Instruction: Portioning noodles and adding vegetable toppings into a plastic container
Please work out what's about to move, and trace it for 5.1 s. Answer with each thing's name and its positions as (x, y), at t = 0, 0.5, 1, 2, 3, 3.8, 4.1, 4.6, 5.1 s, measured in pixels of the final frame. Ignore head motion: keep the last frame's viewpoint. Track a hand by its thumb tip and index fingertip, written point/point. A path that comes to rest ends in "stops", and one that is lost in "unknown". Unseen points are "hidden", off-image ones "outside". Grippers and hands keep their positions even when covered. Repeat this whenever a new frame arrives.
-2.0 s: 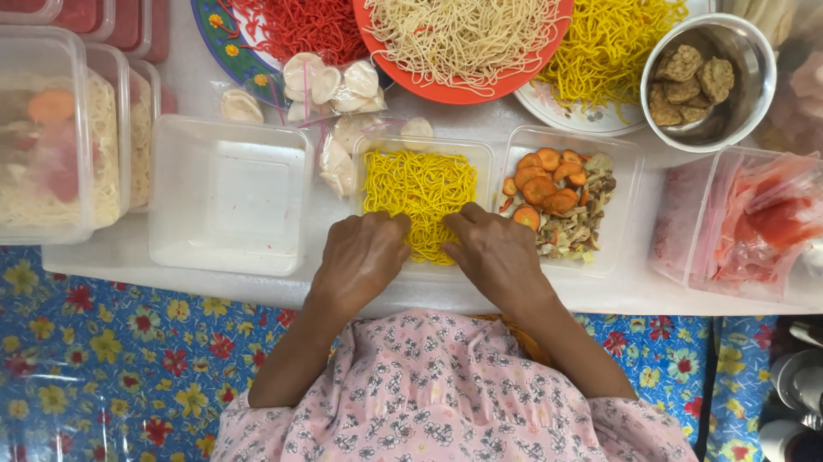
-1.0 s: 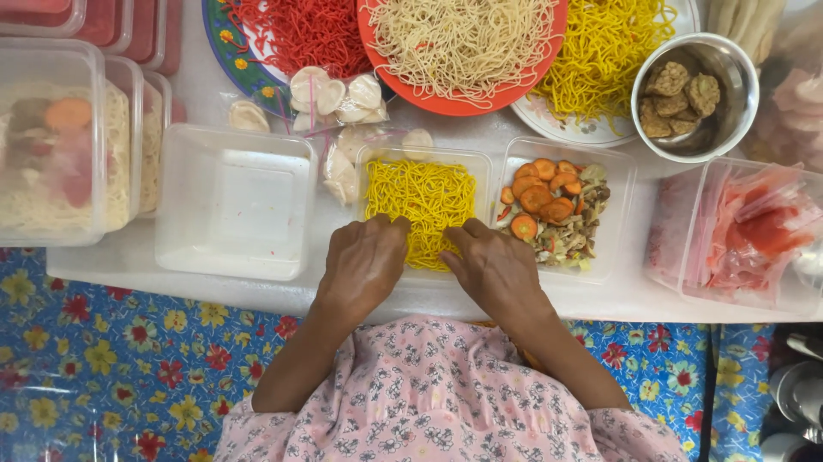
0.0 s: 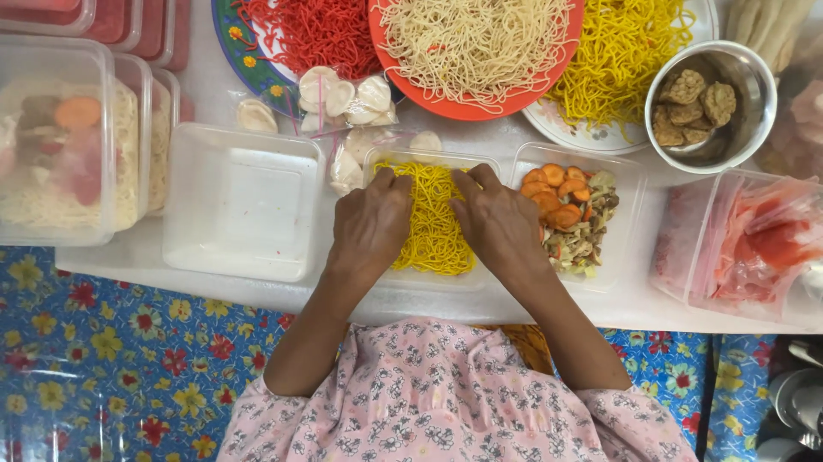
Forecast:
left hand: (402, 202)/(405, 193) (401, 193)/(402, 189) (413, 192)/(416, 189) (401, 202)/(405, 195) (383, 217)/(385, 214) (398, 243)/(397, 240) (406, 248)/(402, 246) (412, 248)/(395, 254) (405, 252)/(400, 264)
right hand: (454, 203)/(455, 180) (459, 196)/(451, 175) (459, 195)/(448, 175) (446, 208)/(446, 201) (448, 230)/(452, 208) (430, 238)/(427, 232) (451, 243)/(452, 232) (453, 259)/(453, 238) (455, 248)/(456, 236)

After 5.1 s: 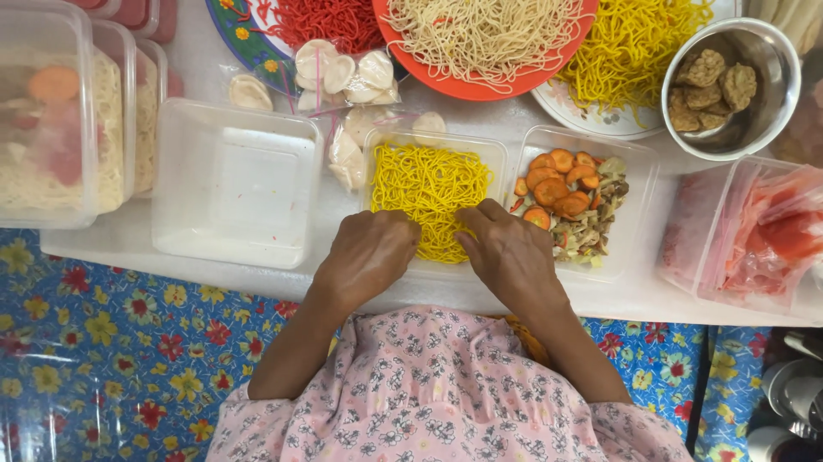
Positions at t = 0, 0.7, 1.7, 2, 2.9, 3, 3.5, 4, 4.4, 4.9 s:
left hand: (408, 240)/(402, 253) (412, 231)/(414, 229) (404, 190)/(409, 179) (399, 179)/(411, 162) (410, 189)/(419, 176) (417, 192)/(422, 181) (408, 190)/(405, 188) (414, 215)/(421, 209) (415, 230)/(419, 223) (405, 225)/(411, 222)
right hand: (460, 236)/(461, 223) (456, 239)/(459, 230) (462, 184)/(461, 159) (454, 185)/(453, 174) (463, 193)/(456, 178) (463, 195)/(459, 177) (471, 201)/(469, 182) (462, 231)/(459, 214) (457, 246)/(453, 220) (456, 246)/(460, 229)

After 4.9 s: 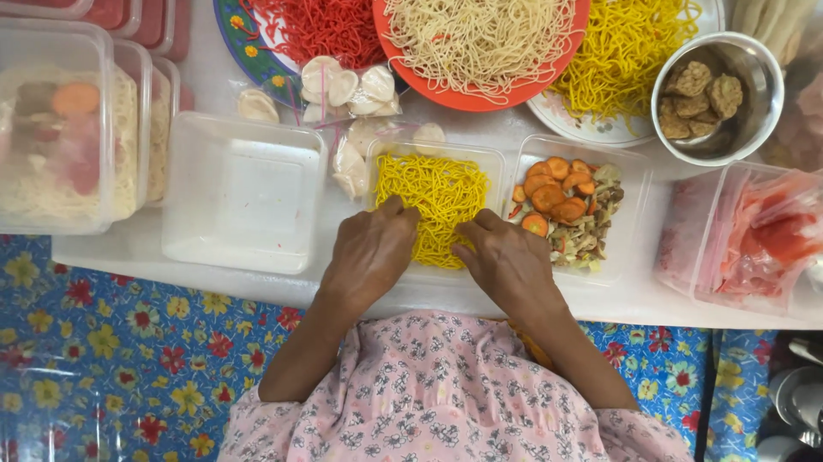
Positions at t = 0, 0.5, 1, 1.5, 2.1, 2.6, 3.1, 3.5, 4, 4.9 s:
large carrot slice: (568, 210) (568, 210) (568, 210) (568, 210) (568, 210) (568, 210) (572, 209) (493, 207) (441, 197) (441, 192)
left hand: (406, 230)/(411, 227) (399, 242)/(403, 246) (418, 248)/(421, 250) (429, 218)/(433, 212) (426, 205)/(424, 199) (498, 209)/(486, 210) (458, 198)/(454, 195) (458, 211)/(461, 196) (431, 196)/(439, 186) (439, 199)/(439, 188)
right hand: (455, 250)/(459, 234) (452, 252)/(454, 236) (448, 256)/(446, 243) (454, 236)/(450, 217) (534, 209)/(535, 199) (593, 224)/(594, 201) (585, 227)/(593, 217) (511, 215)/(511, 202) (469, 200)/(467, 181) (460, 239)/(454, 226)

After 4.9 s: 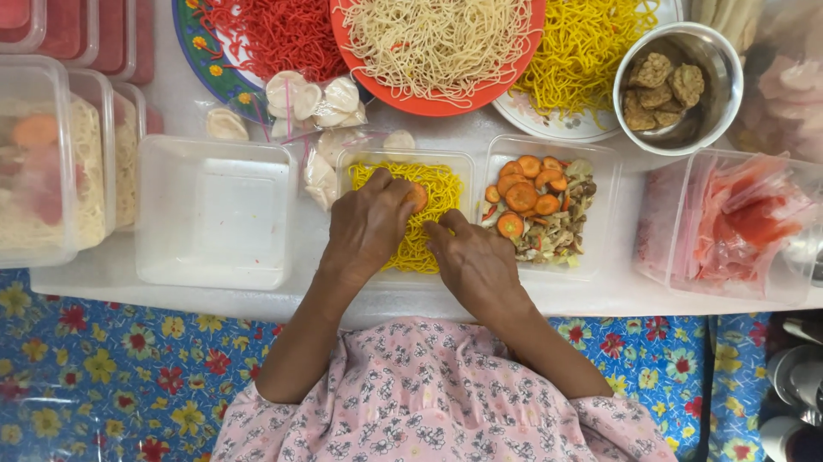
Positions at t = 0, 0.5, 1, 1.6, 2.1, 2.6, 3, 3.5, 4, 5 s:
left hand: (410, 205)/(409, 194) (400, 216)/(400, 205) (403, 208)/(401, 203) (462, 227)/(459, 217) (497, 234)/(497, 220) (406, 223)/(411, 219) (391, 216)/(389, 217) (397, 210)/(393, 210) (479, 222)/(473, 218) (577, 236)/(566, 241)
right hand: (433, 244)/(426, 231) (444, 242)/(436, 225) (423, 212)/(420, 200) (536, 236)/(539, 219) (530, 236)/(533, 228) (420, 224)/(416, 216) (420, 229)/(420, 220) (491, 229)/(486, 216) (591, 240)/(592, 231) (582, 254)/(580, 245)

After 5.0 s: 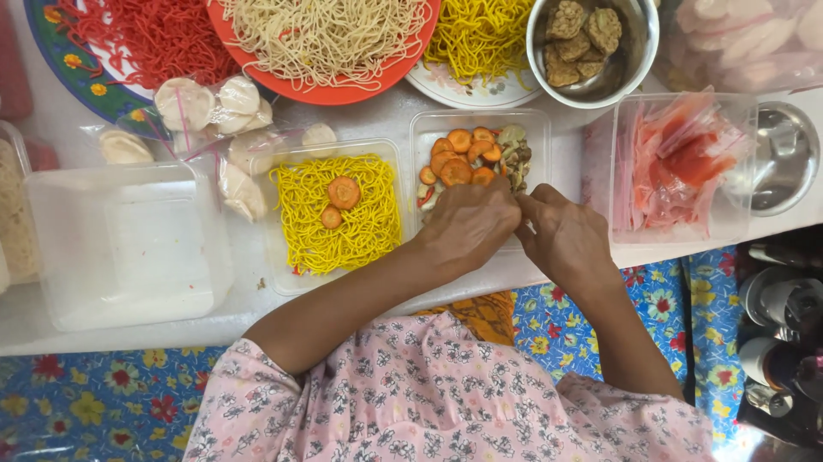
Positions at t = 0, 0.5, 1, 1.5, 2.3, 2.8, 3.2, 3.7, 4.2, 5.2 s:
pinch of chopped mushroom and cabbage: hidden hidden hidden (430, 203) (337, 218) (335, 217) (341, 215) (340, 215) (343, 217) (334, 215)
left hand: (508, 208)/(499, 214) (506, 207)/(492, 213) (511, 207)/(502, 204) (434, 208)/(426, 201) (334, 226)/(323, 223) (331, 224)/(324, 215) (339, 224)/(331, 219) (335, 226)/(327, 219) (328, 215)/(330, 208) (323, 228)/(323, 215)
right hand: (521, 224)/(519, 215) (521, 224)/(521, 213) (528, 221)/(533, 212) (496, 216)/(509, 200) (354, 205)/(362, 213) (351, 212)/(360, 215) (352, 213)/(355, 213) (352, 212)/(356, 212) (352, 215)/(351, 207) (351, 220)/(348, 210)

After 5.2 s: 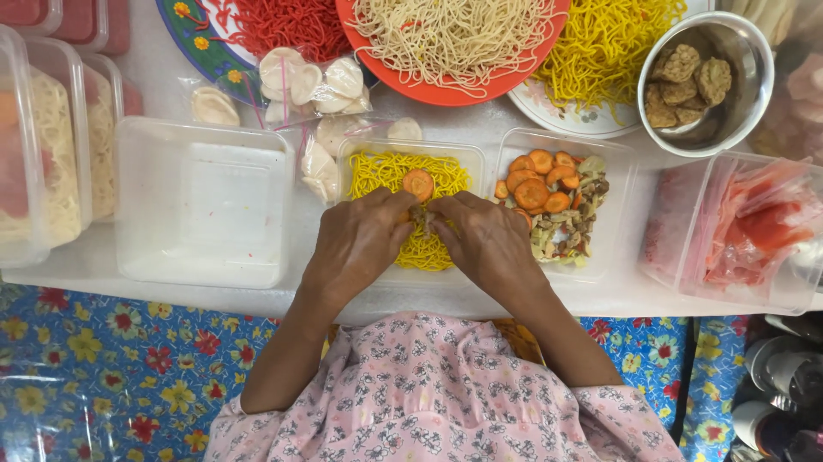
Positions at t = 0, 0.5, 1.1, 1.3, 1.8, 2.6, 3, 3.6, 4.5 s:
left hand: (407, 226)/(409, 213) (414, 215)/(420, 208) (391, 212)/(410, 181) (396, 202)/(421, 166) (395, 209)/(402, 186) (409, 215)/(408, 213) (411, 217)/(409, 212) (538, 257)/(538, 261) (588, 227)/(581, 258)
right hand: (436, 224)/(433, 212) (437, 219)/(436, 211) (439, 220)/(436, 191) (436, 222)/(430, 193) (433, 219)/(427, 194) (432, 220)/(428, 211) (436, 224)/(434, 214) (601, 256)/(598, 244) (601, 257)/(595, 248)

